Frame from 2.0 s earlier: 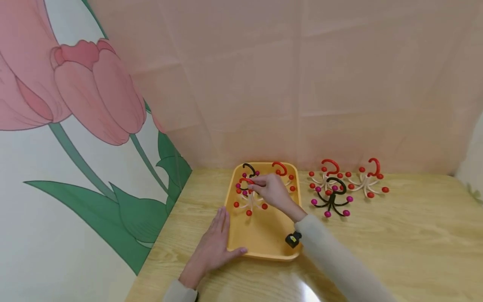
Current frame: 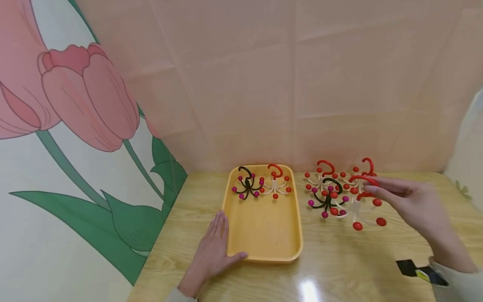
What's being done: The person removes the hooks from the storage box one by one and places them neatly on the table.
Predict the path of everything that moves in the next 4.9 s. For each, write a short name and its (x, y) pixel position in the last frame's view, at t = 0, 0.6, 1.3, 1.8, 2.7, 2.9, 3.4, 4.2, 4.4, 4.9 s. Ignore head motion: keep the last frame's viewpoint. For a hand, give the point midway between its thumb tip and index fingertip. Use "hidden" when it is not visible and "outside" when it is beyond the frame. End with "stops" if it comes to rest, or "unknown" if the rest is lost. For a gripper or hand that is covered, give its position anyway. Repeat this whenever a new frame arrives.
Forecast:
cream and red multi-prong hook: (355, 204) (373, 204) stops
right hand: (379, 185) (392, 186) (391, 189) (391, 189) (390, 186) (388, 178) (342, 171) (292, 168) (288, 167) (285, 168)

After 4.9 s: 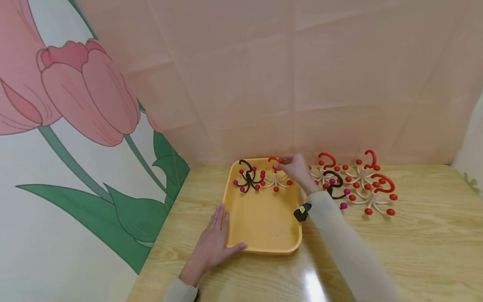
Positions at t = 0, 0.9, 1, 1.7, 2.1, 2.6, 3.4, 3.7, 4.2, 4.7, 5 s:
cream and red multi-prong hook: (275, 177) (276, 177) (275, 177) (276, 174) (277, 168) (292, 174) (325, 209) (333, 217) (338, 225) (335, 221) (334, 221)
right hand: (286, 162) (286, 163) (286, 163) (287, 158) (290, 152) (305, 156) (344, 189) (351, 199) (355, 209) stops

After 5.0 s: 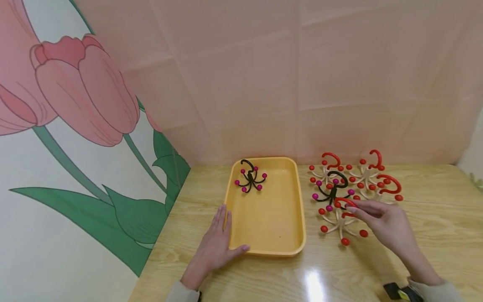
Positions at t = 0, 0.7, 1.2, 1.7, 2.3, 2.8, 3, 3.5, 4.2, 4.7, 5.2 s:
right hand: (360, 207) (360, 207) (353, 190) (304, 170) (275, 157) (264, 161) (261, 164) (259, 168) (257, 168) (258, 168) (261, 161)

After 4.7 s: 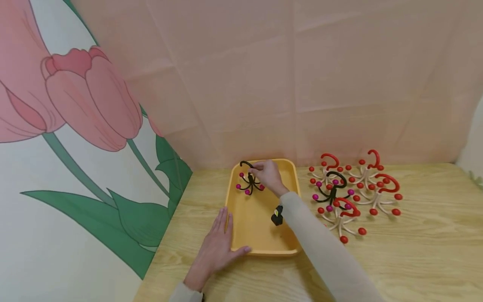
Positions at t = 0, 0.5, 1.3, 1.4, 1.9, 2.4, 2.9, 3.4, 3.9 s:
black and magenta multi-prong hook: (251, 180) (252, 174) (274, 159) (280, 158) (327, 165) (381, 194) (389, 216) (389, 222) (389, 223)
right hand: (258, 170) (260, 163) (287, 147) (296, 145) (354, 154) (416, 178) (416, 206) (414, 213) (415, 213)

